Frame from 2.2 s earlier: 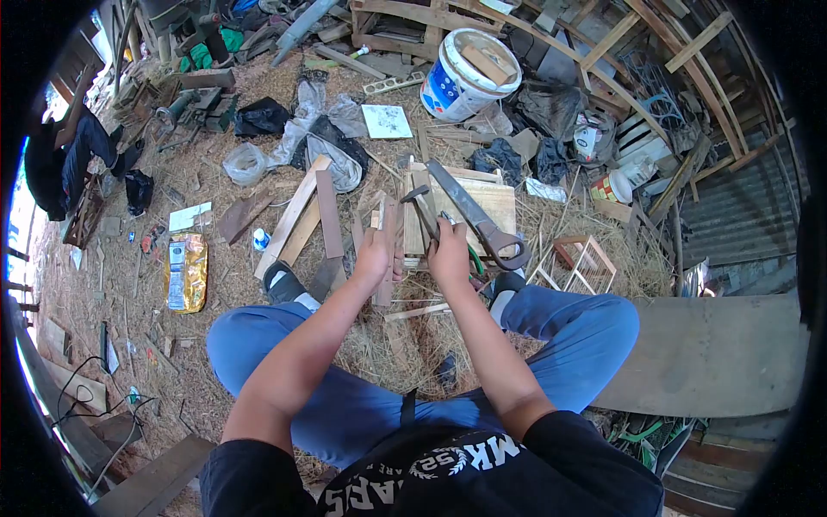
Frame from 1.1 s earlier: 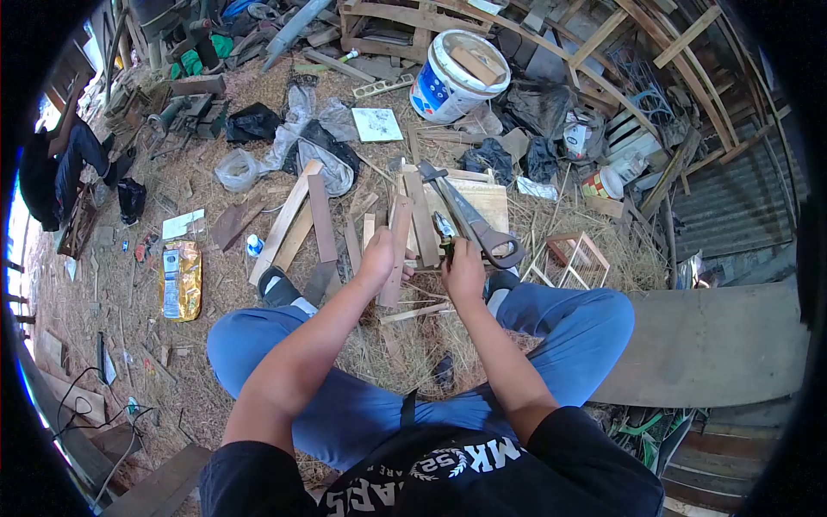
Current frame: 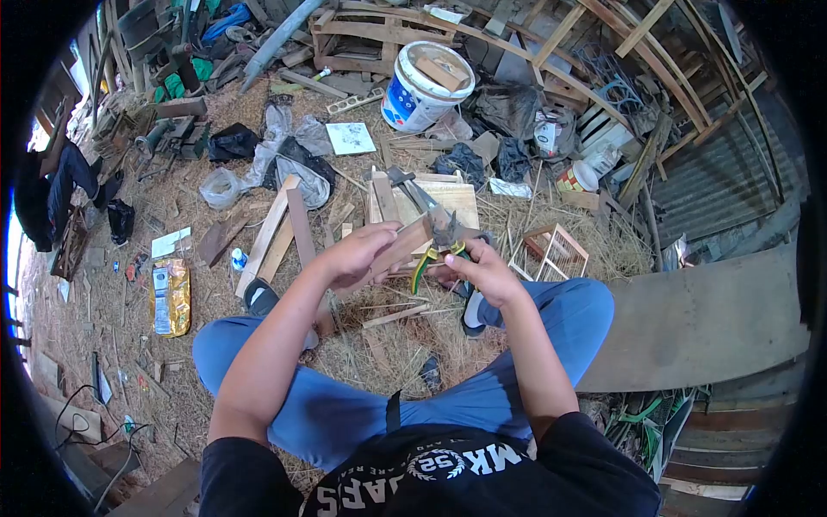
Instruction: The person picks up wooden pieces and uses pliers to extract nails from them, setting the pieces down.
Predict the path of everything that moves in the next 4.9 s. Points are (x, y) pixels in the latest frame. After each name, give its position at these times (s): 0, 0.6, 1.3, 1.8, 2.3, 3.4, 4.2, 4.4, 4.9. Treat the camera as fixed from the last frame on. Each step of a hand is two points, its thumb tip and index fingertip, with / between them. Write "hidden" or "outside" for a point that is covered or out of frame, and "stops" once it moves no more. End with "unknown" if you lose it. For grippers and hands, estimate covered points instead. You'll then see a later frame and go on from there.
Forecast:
short brown wooden plank: (392, 253) (385, 266) (417, 331) (413, 338) (417, 369) (418, 352) (441, 374) (439, 398) (436, 399)
green and yellow handled pliers: (441, 251) (440, 272) (461, 352) (461, 350) (468, 375) (451, 359) (506, 371) (504, 388) (479, 379)
left hand: (393, 234)/(408, 235) (390, 252)/(405, 252) (395, 336)/(419, 319) (398, 355)/(397, 337) (411, 384)/(403, 365) (409, 367)/(395, 356) (410, 400)/(403, 368) (413, 422)/(409, 399) (418, 422)/(412, 420)
right hand: (447, 257)/(440, 250) (440, 280)/(425, 275) (436, 387)/(447, 376) (433, 368)/(430, 353) (439, 381)/(438, 376) (426, 372)/(432, 376) (490, 380)/(496, 352) (494, 397)/(496, 373) (476, 390)/(468, 372)

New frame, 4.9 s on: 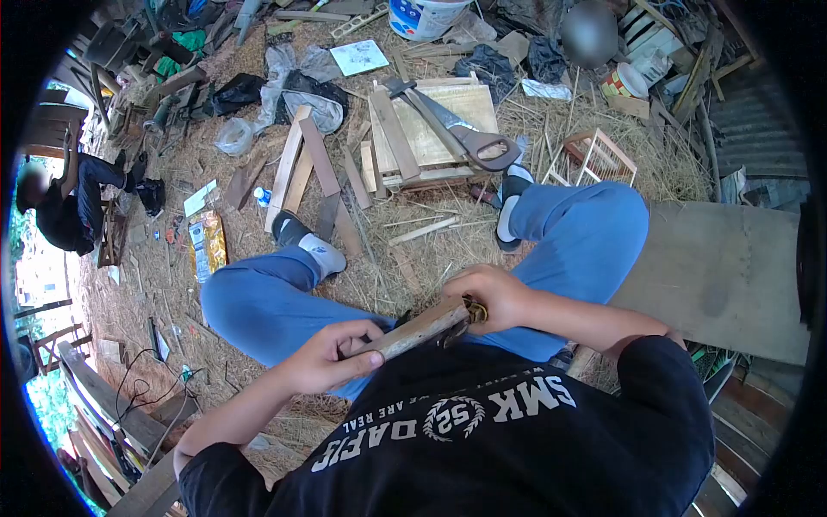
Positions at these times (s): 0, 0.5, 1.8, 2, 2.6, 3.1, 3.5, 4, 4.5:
short brown wooden plank: (407, 336) (265, 195) (403, 154) (418, 165) (437, 207) (470, 278) (496, 270) (479, 241) (439, 232)
green and yellow handled pliers: (472, 313) (484, 238) (490, 242) (490, 244) (502, 252) (489, 299) (508, 296) (542, 227) (488, 213)
left hand: (381, 362)/(382, 357) (252, 221)/(295, 202) (381, 156)/(384, 112) (402, 157)/(388, 115) (414, 188)/(427, 168) (310, 317)/(373, 327) (323, 406)/(389, 355) (282, 175)/(489, 191) (428, 246)/(434, 256)
right hand: (469, 325)/(460, 304) (462, 259)/(452, 232) (476, 262)/(448, 271) (477, 264)/(451, 277) (484, 273)/(489, 285) (452, 328)/(462, 317) (469, 321)/(476, 312) (518, 271)/(529, 267) (483, 241)/(488, 235)

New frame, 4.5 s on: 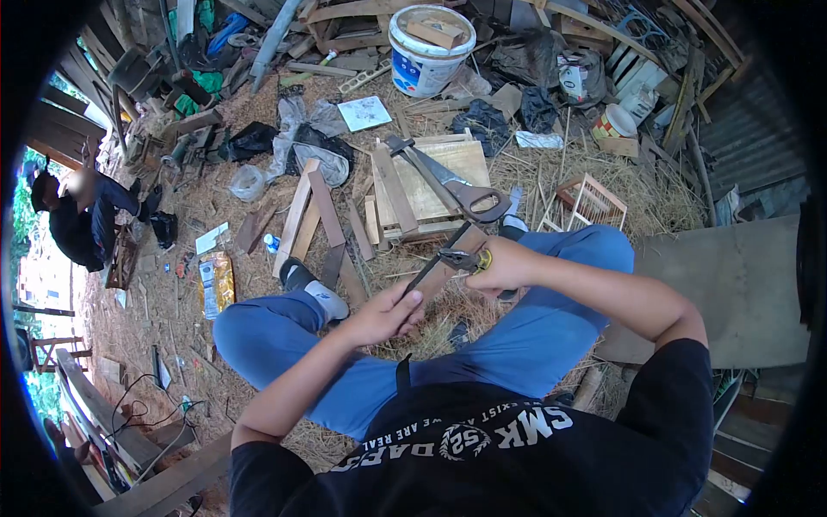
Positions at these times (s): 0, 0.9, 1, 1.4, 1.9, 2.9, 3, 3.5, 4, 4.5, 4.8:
short brown wooden plank: (430, 279) (409, 283) (407, 289) (416, 306) (391, 265) (375, 229) (384, 228) (386, 236) (400, 252) (367, 257) (357, 229)
green and yellow handled pliers: (476, 261) (450, 284) (451, 291) (462, 307) (479, 254) (399, 236) (401, 235) (408, 242) (422, 260) (433, 260) (437, 218)
left hand: (420, 292)/(426, 301) (387, 294)/(406, 292) (388, 304)/(406, 296) (410, 318)/(404, 310) (382, 270)/(389, 285) (352, 237)/(373, 238) (356, 239)/(377, 238) (359, 246)/(377, 243) (385, 271)/(383, 255) (364, 268)/(360, 274) (340, 239)/(353, 251)
right hand: (471, 287)/(476, 281) (443, 309)/(451, 314) (439, 321)/(456, 315) (451, 328)/(438, 304) (468, 268)/(471, 261) (401, 250)/(385, 252) (403, 248)/(389, 253) (407, 253)/(400, 266) (410, 279)/(426, 283) (438, 275)/(437, 261) (426, 226)/(428, 233)

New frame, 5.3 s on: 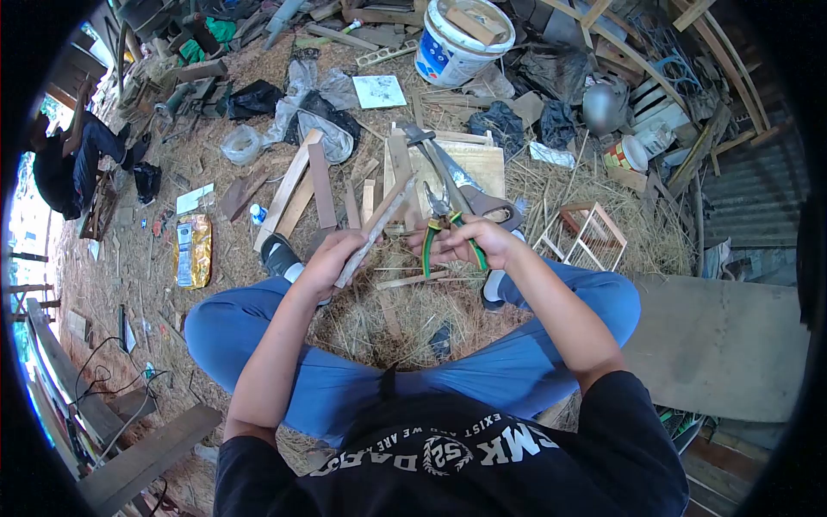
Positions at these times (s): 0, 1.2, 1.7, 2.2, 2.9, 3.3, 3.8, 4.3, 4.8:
short brown wooden plank: (375, 230) (385, 261) (399, 273) (384, 247) (377, 225) (379, 231) (372, 219) (389, 225) (387, 232)
green and yellow handled pliers: (445, 220) (440, 264) (445, 289) (439, 255) (449, 215) (448, 227) (445, 216) (451, 215) (450, 222)
left hand: (362, 236)/(379, 244) (365, 269)/(383, 264) (391, 286)/(384, 270) (380, 253)/(366, 265) (369, 236)/(365, 263) (371, 242)/(370, 256) (374, 240)/(353, 221) (390, 246)/(367, 224) (388, 254)/(364, 233)
right hand: (447, 240)/(420, 228) (434, 279)/(438, 287) (420, 311)/(431, 312) (434, 270)/(436, 254) (446, 233)/(438, 231) (457, 251)/(430, 236) (454, 240)/(438, 217) (452, 232)/(449, 210) (437, 235)/(441, 223)

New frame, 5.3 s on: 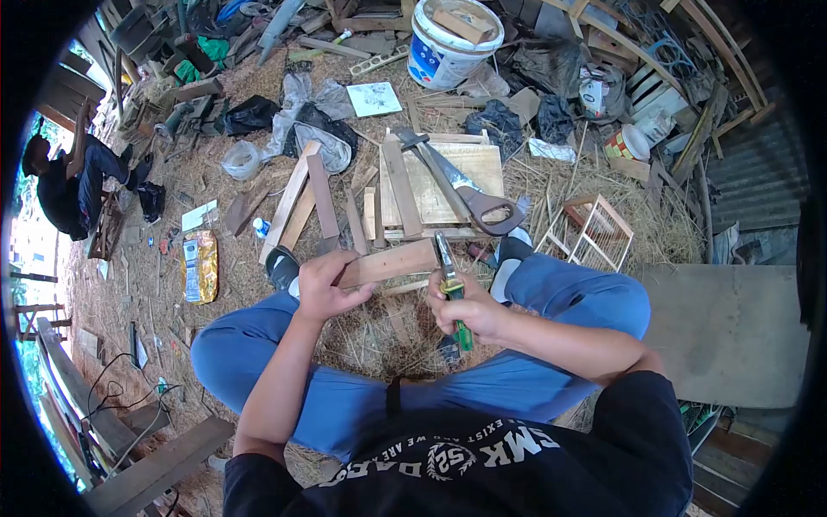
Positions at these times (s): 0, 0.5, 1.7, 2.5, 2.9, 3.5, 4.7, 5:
short brown wooden plank: (379, 266) (385, 275) (365, 233) (380, 234) (387, 238) (384, 238) (382, 260) (388, 260)
green and yellow handled pliers: (451, 284) (461, 294) (460, 214) (445, 215) (444, 219) (440, 218) (437, 258) (443, 256)
left hand: (371, 285)/(353, 257) (383, 294)/(367, 264) (351, 243)/(383, 245) (383, 256)/(365, 233) (389, 262)/(370, 233) (384, 260)/(366, 233) (374, 278)/(366, 255) (378, 275)/(371, 256)
right hand: (437, 315)/(444, 298) (472, 341)/(460, 315) (444, 225)/(444, 227) (444, 233)/(452, 213) (446, 235)/(457, 222) (441, 230)/(449, 216) (429, 271)/(428, 269) (432, 264)/(438, 263)

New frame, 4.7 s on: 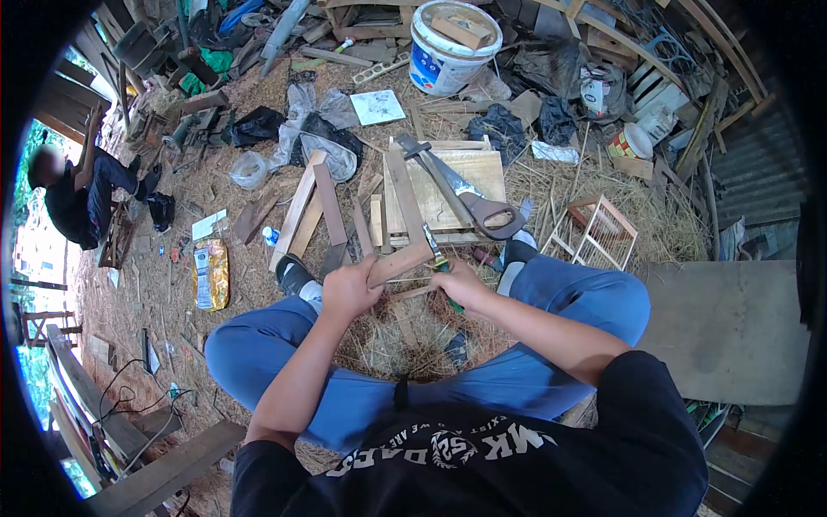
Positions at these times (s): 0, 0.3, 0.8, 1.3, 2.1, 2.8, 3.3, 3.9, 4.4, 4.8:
short brown wooden plank: (388, 266) (393, 266) (385, 269) (389, 284) (327, 247) (319, 215) (334, 216) (335, 226) (383, 230) (400, 268)
green and yellow handled pliers: (441, 264) (446, 262) (436, 268) (451, 292) (463, 234) (445, 204) (407, 243) (418, 250) (455, 254) (451, 271)
left hand: (380, 284)/(372, 262) (384, 281)/(376, 263) (378, 285)/(368, 266) (383, 289)/(371, 275) (343, 252)/(339, 251) (325, 211)/(323, 205) (342, 213)/(343, 203) (321, 214)/(342, 209) (291, 219)/(327, 215) (374, 283)/(387, 270)
right hand: (433, 276)/(433, 274) (436, 269)/(442, 268) (427, 302)/(437, 294) (452, 338)/(454, 318) (450, 260)/(453, 261) (437, 224)/(421, 222) (431, 277)/(378, 273) (415, 270)/(401, 277) (424, 275)/(425, 254) (429, 294)/(437, 296)

